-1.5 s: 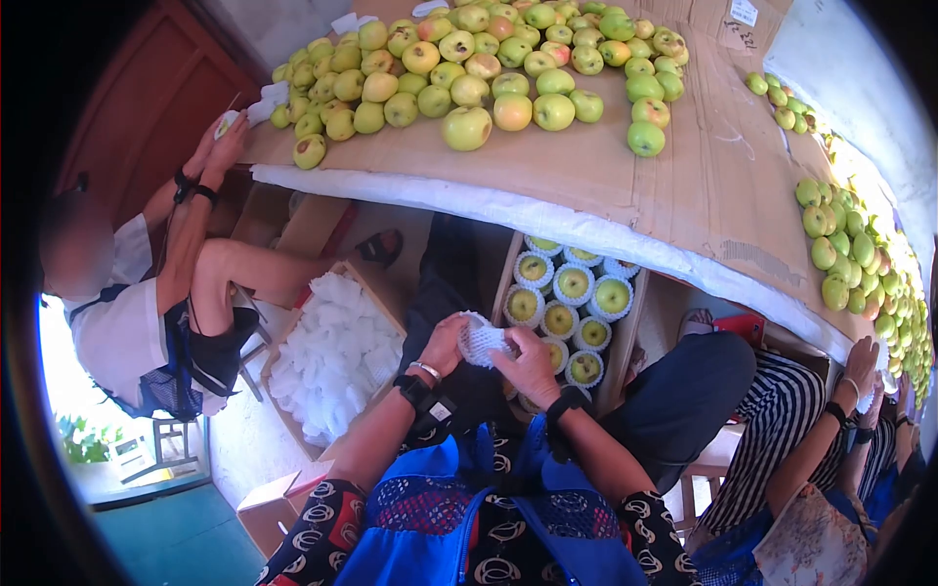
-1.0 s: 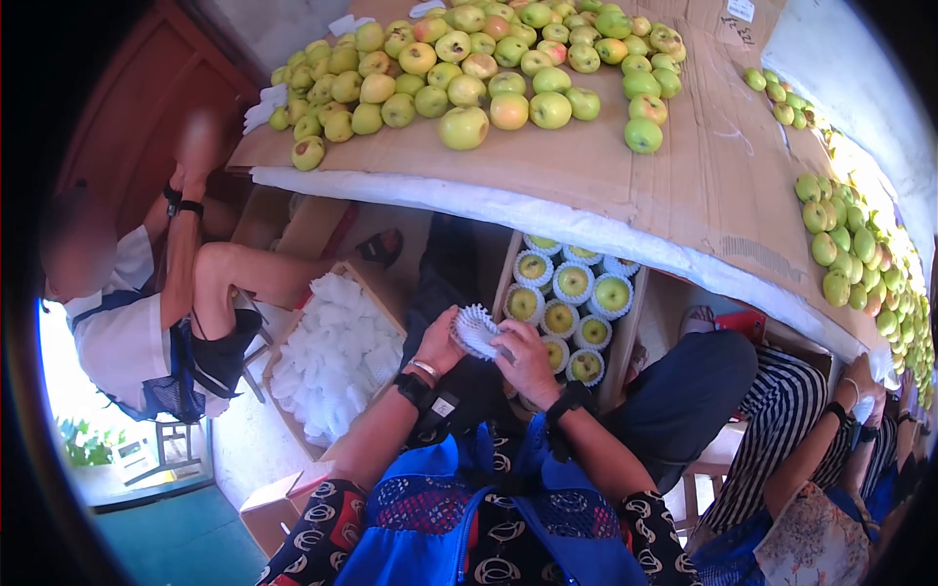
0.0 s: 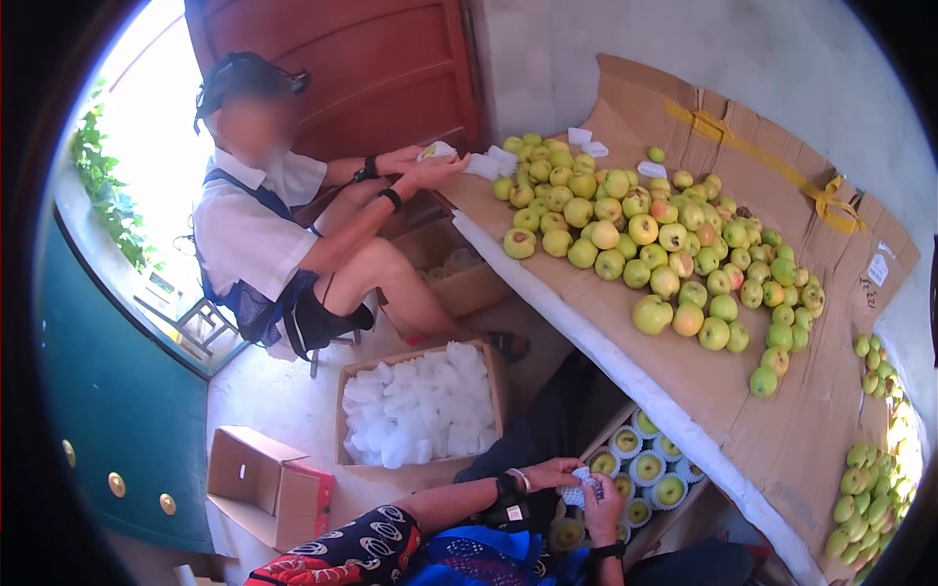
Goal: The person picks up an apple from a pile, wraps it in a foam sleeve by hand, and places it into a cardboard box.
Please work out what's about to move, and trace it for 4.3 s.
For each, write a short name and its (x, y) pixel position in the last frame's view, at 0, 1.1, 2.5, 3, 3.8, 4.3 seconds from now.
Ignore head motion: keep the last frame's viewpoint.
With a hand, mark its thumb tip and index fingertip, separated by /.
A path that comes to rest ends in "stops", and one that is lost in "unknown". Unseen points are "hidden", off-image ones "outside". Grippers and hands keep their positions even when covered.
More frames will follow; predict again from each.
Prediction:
white foam net sleeve: (580, 485) (593, 483) (580, 488) (588, 461) (652, 476) (698, 459)
left hand: (581, 486)/(589, 476) (575, 506)/(585, 491) (570, 510)/(589, 490) (578, 479)/(584, 468) (627, 513)/(631, 500) (683, 483)/(683, 474)
right hand: (587, 484)/(593, 478) (603, 477)/(609, 472) (589, 484)/(598, 475) (604, 480)/(635, 453) (666, 456)/(650, 469) (735, 426)/(706, 441)

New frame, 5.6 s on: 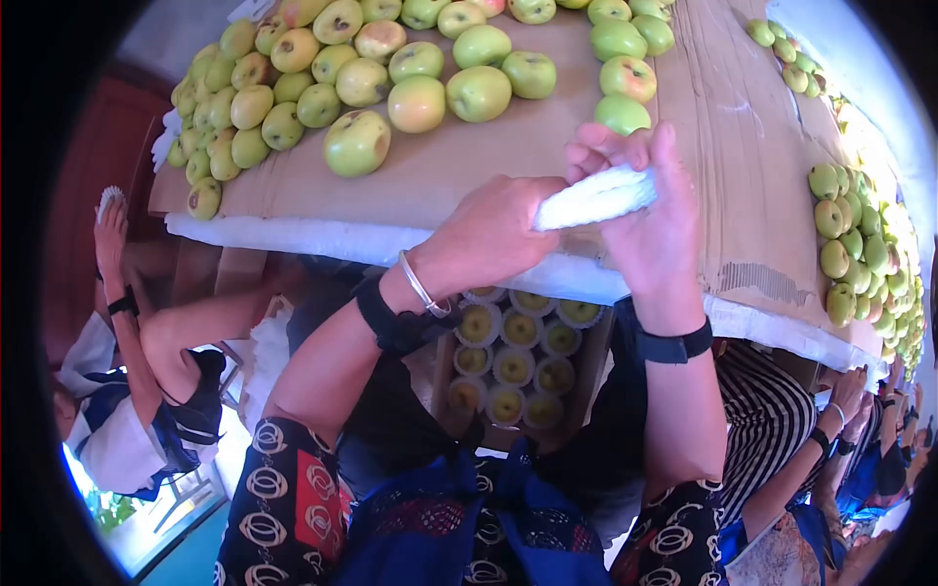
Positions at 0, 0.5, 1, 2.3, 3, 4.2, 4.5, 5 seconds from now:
white foam net sleeve: (594, 199) (662, 267) (630, 238) (506, 160) (543, 125) (321, 86) (297, 78) (456, 40)
large blemished green apple: (356, 144) (356, 144) (356, 144) (356, 144) (356, 144) (358, 141) (340, 121) (461, 132)
left hand: (548, 227)/(562, 213) (634, 289)/(635, 280) (605, 284)/(605, 269) (479, 151)/(480, 130) (473, 163)/(467, 146) (375, 159)/(338, 126) (366, 134)/(315, 93) (429, 163)/(447, 97)
right hand: (676, 129)/(636, 166) (721, 216)/(685, 256) (708, 149)/(662, 200) (535, 159)/(539, 138) (583, 134)/(595, 106) (629, 115)/(595, 106) (631, 128)/(606, 114) (515, 176)/(537, 100)

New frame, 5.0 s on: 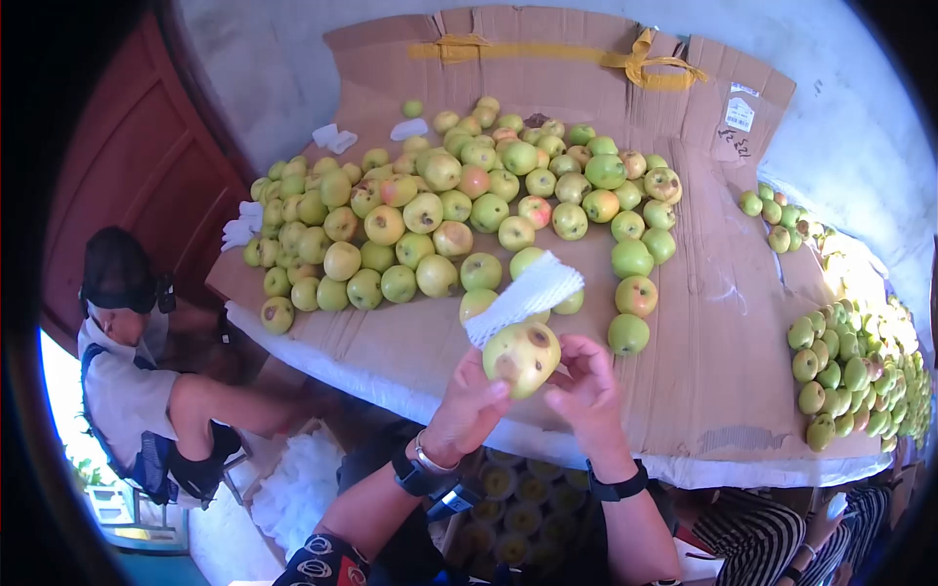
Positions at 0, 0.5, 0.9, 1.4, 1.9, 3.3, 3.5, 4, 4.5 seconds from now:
white foam net sleeve: (525, 297) (533, 307) (521, 340) (531, 353) (532, 344) (528, 348) (556, 344) (557, 335) (554, 333)
large blemished green apple: (520, 359) (539, 369) (654, 339) (620, 377) (603, 370) (555, 387) (585, 370) (560, 372) (554, 360)
left hand: (506, 385)/(512, 329) (535, 398)/(523, 332) (488, 343)/(489, 321) (507, 356)/(505, 332) (526, 384)/(519, 346) (530, 376)/(530, 362) (546, 396)/(545, 389) (556, 394)/(535, 368) (537, 376)/(524, 361)
right hand: (550, 392)/(568, 339) (522, 404)/(570, 340) (675, 356)/(661, 326) (673, 378)/(608, 340) (660, 373)/(607, 334) (527, 422)/(578, 346) (552, 398)/(608, 343) (545, 394)/(588, 340) (548, 398)/(603, 334)

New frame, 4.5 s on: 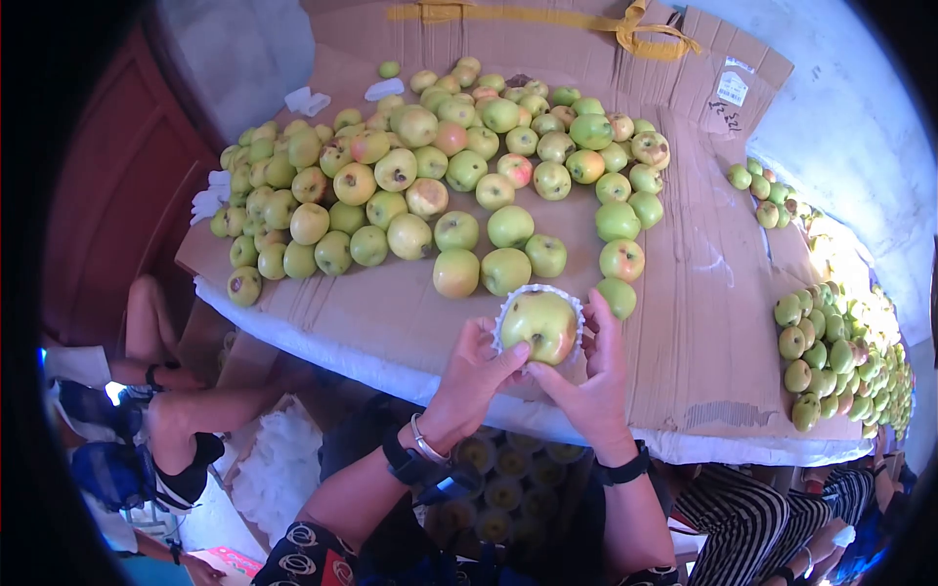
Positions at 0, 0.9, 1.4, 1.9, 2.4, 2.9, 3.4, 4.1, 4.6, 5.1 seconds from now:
white foam net sleeve: (538, 297) (534, 295) (529, 305) (523, 293) (562, 295) (548, 303) (514, 308) (523, 326) (536, 332) (547, 324)
large blemished green apple: (538, 327) (534, 340) (524, 338) (516, 318) (554, 319) (541, 327) (517, 319) (523, 327) (533, 329) (546, 319)
left hand: (520, 345)/(505, 328) (538, 376)/(509, 298) (535, 364)/(502, 296) (518, 350)/(488, 288) (506, 344)/(495, 286) (504, 326)/(509, 312) (517, 361)/(524, 348) (548, 383)/(546, 372) (520, 344)/(506, 287) (531, 369)/(496, 289)
right hand: (532, 369)/(592, 299) (577, 347)/(580, 326) (567, 349)/(568, 336) (537, 363)/(577, 314) (547, 359)/(589, 295) (529, 358)/(557, 315) (526, 353)/(535, 314) (533, 362)/(532, 329) (556, 337)/(533, 313) (556, 341)/(547, 308)

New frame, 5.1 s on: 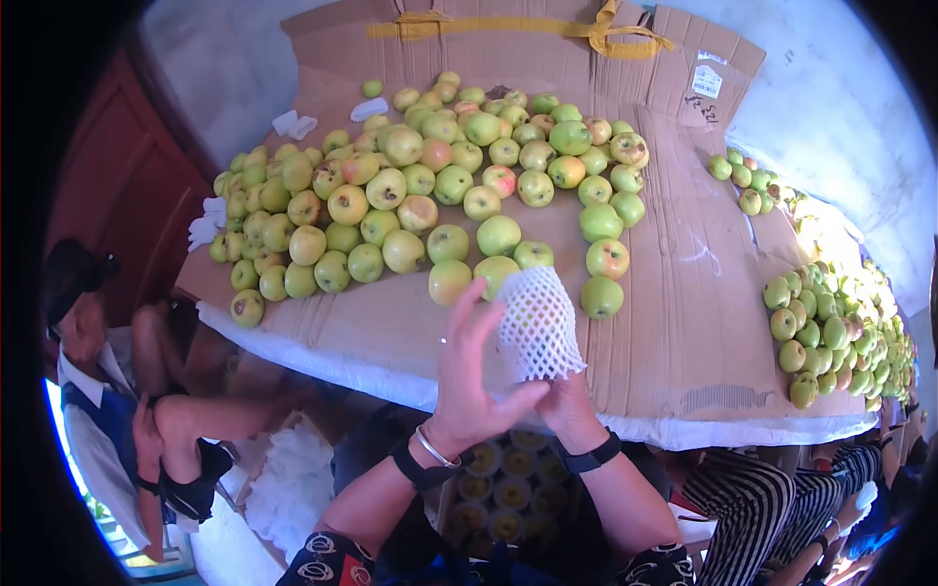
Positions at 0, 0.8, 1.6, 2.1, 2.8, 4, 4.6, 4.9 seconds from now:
white foam net sleeve: (538, 324) (520, 326) (534, 342) (521, 368) (492, 365) (502, 339) (535, 362) (522, 365)
large blemished green apple: (536, 319) (518, 320) (527, 331) (514, 364) (504, 360) (495, 343) (532, 362) (535, 367)
left hand: (524, 365)/(486, 294) (499, 369)/(521, 341) (492, 358)/(475, 314) (487, 331)/(512, 316) (461, 332)/(504, 313) (440, 314)/(479, 304) (519, 344)/(520, 329) (530, 362)/(526, 339)
right hand: (547, 338)/(536, 309) (532, 349)/(524, 321) (548, 342)/(524, 323) (504, 380)/(501, 346) (488, 419)/(543, 321) (566, 342)/(573, 308) (545, 384)/(555, 329) (539, 389)/(550, 338)

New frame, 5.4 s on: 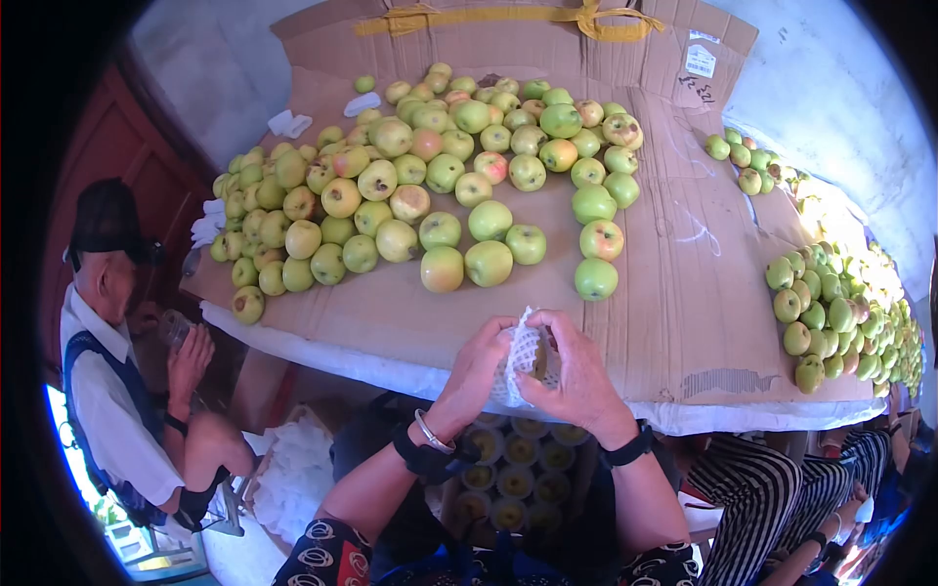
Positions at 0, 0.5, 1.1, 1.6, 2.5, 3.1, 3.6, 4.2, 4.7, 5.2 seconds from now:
white foam net sleeve: (517, 360) (513, 359) (506, 383) (470, 365) (496, 351) (473, 348) (467, 344) (477, 342) (476, 340) (489, 344)
large blemished green apple: (528, 359) (519, 371) (513, 375) (471, 346) (498, 333) (472, 323) (467, 335) (482, 333) (495, 335) (507, 341)
left hand: (512, 344)/(521, 331) (524, 360)/(538, 330) (466, 350)/(497, 315) (430, 314)/(480, 310) (461, 313)/(491, 307) (425, 312)/(467, 290) (413, 315)/(468, 282) (427, 309)/(477, 284) (440, 306)/(480, 294) (467, 313)/(497, 300)
right hand: (518, 377)/(537, 326) (541, 356)/(542, 328) (542, 332)/(528, 323) (516, 364)/(507, 334) (511, 386)/(527, 350) (506, 372)/(514, 358) (525, 338)/(512, 333) (529, 334)/(517, 335) (505, 370)/(529, 305) (509, 383)/(525, 314)

